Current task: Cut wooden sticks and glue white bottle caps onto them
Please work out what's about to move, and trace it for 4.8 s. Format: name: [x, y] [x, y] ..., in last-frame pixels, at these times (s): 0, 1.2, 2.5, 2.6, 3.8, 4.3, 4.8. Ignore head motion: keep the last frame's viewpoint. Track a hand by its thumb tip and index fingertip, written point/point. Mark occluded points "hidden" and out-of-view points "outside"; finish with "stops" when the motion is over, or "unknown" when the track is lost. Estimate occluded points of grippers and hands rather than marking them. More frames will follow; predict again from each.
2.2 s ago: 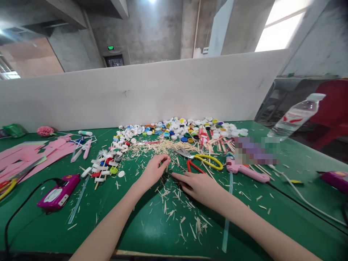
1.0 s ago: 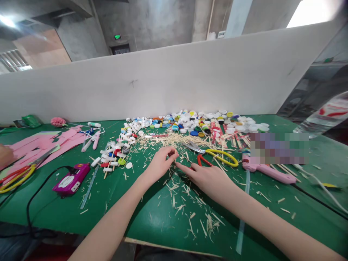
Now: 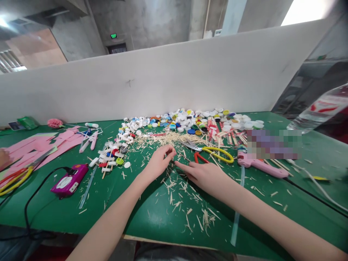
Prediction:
short wooden stick: [173, 159] [173, 157] [172, 156] [172, 157] [173, 158] [175, 157] [169, 148]
left hand: [176, 151]/[175, 156] [175, 151]/[177, 154] [173, 151]/[176, 153] [173, 151]/[176, 153] [174, 151]/[174, 153] [174, 150]/[175, 152] [162, 139]/[167, 140]
right hand: [189, 172]/[176, 162] [187, 172]/[176, 161] [189, 172]/[176, 162] [189, 173]/[176, 163] [199, 161]/[189, 151] [193, 165]/[181, 153] [192, 168]/[181, 157]

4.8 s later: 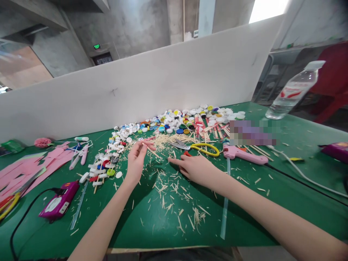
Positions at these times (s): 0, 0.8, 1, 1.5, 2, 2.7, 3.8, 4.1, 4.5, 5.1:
short wooden stick: [153, 152] [154, 156] [158, 161] [159, 161] [160, 164] stops
left hand: [146, 145]/[151, 145] [150, 145]/[153, 148] [158, 151]/[159, 154] [160, 155]/[161, 158] [162, 157]/[163, 160] [159, 157]/[160, 158] stops
right hand: [181, 168]/[169, 159] [180, 171]/[166, 162] [180, 174]/[165, 169] [175, 174]/[163, 165] [178, 178]/[165, 171] [175, 178]/[165, 170] [175, 175]/[163, 167] [174, 175]/[162, 166] [176, 178]/[164, 171] [174, 177]/[163, 168]

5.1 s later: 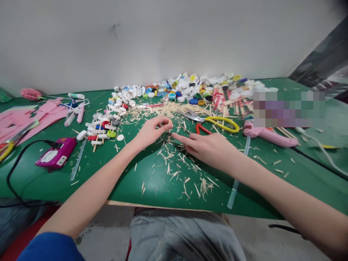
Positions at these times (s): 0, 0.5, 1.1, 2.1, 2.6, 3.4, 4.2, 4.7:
short wooden stick: [169, 130] [169, 131] [179, 114] [186, 116] [171, 114] [163, 120] [175, 126] [158, 116]
red-handled scissors: [201, 129] [201, 129] [200, 124] [204, 134] [202, 136] [199, 143] [200, 145] [202, 137]
left hand: [173, 124]/[172, 127] [173, 124]/[170, 127] [175, 117]/[169, 121] [180, 122]/[183, 123] [171, 119]/[173, 119] [176, 117]/[168, 119] [180, 119]/[176, 129] [167, 113]/[170, 115]
right hand: [187, 146]/[173, 136] [189, 148]/[174, 139] [204, 126]/[199, 120] [200, 121]/[199, 128] [196, 128]/[199, 136] [190, 135]/[193, 143] [186, 138]/[193, 145] [192, 132]/[198, 139]

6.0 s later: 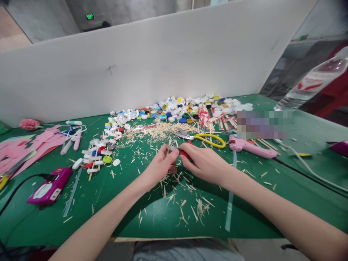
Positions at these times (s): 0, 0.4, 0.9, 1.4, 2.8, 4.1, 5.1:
short wooden stick: [169, 148] [172, 149] [172, 151] [171, 150] [169, 150] [172, 156] [171, 154]
red-handled scissors: [184, 154] [184, 155] [185, 153] [185, 152] [195, 144] [188, 153] [187, 152]
left hand: [179, 148]/[172, 155] [181, 154]/[177, 159] [184, 156]/[177, 159] [184, 155]/[172, 162] [178, 152]/[164, 162] [185, 159]/[178, 161] [187, 157]/[176, 159]
right hand: [181, 156]/[182, 156] [181, 157]/[184, 158] [177, 157]/[183, 154] [176, 157]/[182, 158] [191, 143]/[201, 145] [181, 156]/[184, 155] [179, 157]/[184, 157]

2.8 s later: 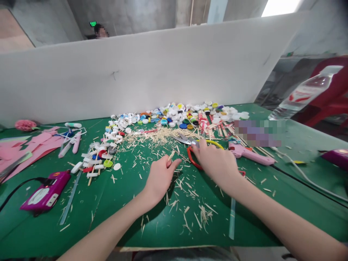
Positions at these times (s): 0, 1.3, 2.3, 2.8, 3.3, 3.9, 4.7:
short wooden stick: [171, 156] [174, 162] [173, 159] [173, 161] [172, 157] [175, 156] [175, 155]
red-handled scissors: [196, 150] [189, 159] [189, 158] [189, 160] [193, 150] [189, 157] [194, 149]
left hand: [181, 158]/[166, 168] [188, 165]/[180, 167] [190, 163]/[179, 165] [189, 165]/[182, 166] [182, 161]/[170, 169] [185, 159]/[180, 164] [184, 160]/[170, 168]
right hand: [193, 149]/[201, 151] [183, 162]/[185, 161] [181, 163]/[186, 163] [183, 163]/[185, 160] [190, 152]/[194, 154] [181, 161]/[185, 160] [188, 154]/[193, 155]

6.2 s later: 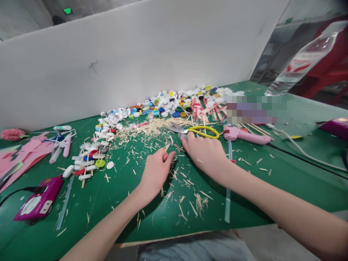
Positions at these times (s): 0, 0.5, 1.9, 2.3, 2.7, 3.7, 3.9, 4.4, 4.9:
short wooden stick: [166, 149] [165, 141] [166, 143] [166, 143] [166, 145] [169, 149] [164, 146] [166, 145] [166, 148]
red-handled scissors: [187, 138] [181, 146] [187, 137] [181, 145] [181, 146] [184, 145] [183, 142] [181, 148] [181, 147]
left hand: [175, 151]/[163, 162] [166, 142]/[168, 153] [166, 143]/[165, 153] [166, 143]/[169, 151] [173, 145]/[171, 153] [177, 152]/[166, 161] [173, 148]/[164, 158] [171, 148]/[172, 154] [177, 152]/[170, 156]
right hand: [184, 141]/[190, 143] [173, 146]/[179, 147] [181, 137]/[188, 139] [174, 147]/[180, 147] [173, 149]/[179, 149] [178, 144]/[183, 144] [178, 141]/[186, 142] [172, 149]/[178, 149] [176, 151]/[180, 147]

